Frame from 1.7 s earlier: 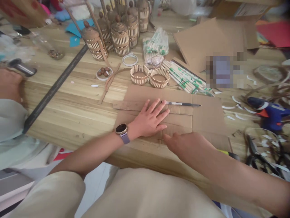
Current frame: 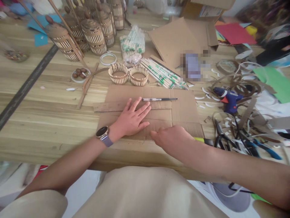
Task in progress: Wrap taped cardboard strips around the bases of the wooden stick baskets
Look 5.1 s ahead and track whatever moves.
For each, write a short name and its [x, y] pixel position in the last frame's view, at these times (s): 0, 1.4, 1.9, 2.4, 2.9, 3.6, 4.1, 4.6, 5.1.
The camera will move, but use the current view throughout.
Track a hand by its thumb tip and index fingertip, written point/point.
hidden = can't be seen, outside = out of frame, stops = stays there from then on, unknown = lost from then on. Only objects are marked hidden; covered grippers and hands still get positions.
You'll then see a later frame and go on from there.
flat brown cardboard sheet: [152, 114] [152, 114] [152, 114] [152, 114] [152, 114] [143, 112] stops
yellow and black utility knife: [198, 140] hidden hidden [194, 135] [201, 137] [196, 138] [200, 139] [205, 141] [212, 141]
right hand: [170, 139]/[158, 137] [175, 133]/[172, 133] [158, 134]/[156, 136] [164, 135]/[156, 136] [170, 136]/[159, 136] [162, 135]/[152, 133] [167, 136]/[154, 133] [168, 138]/[161, 136] [177, 138]/[166, 137]

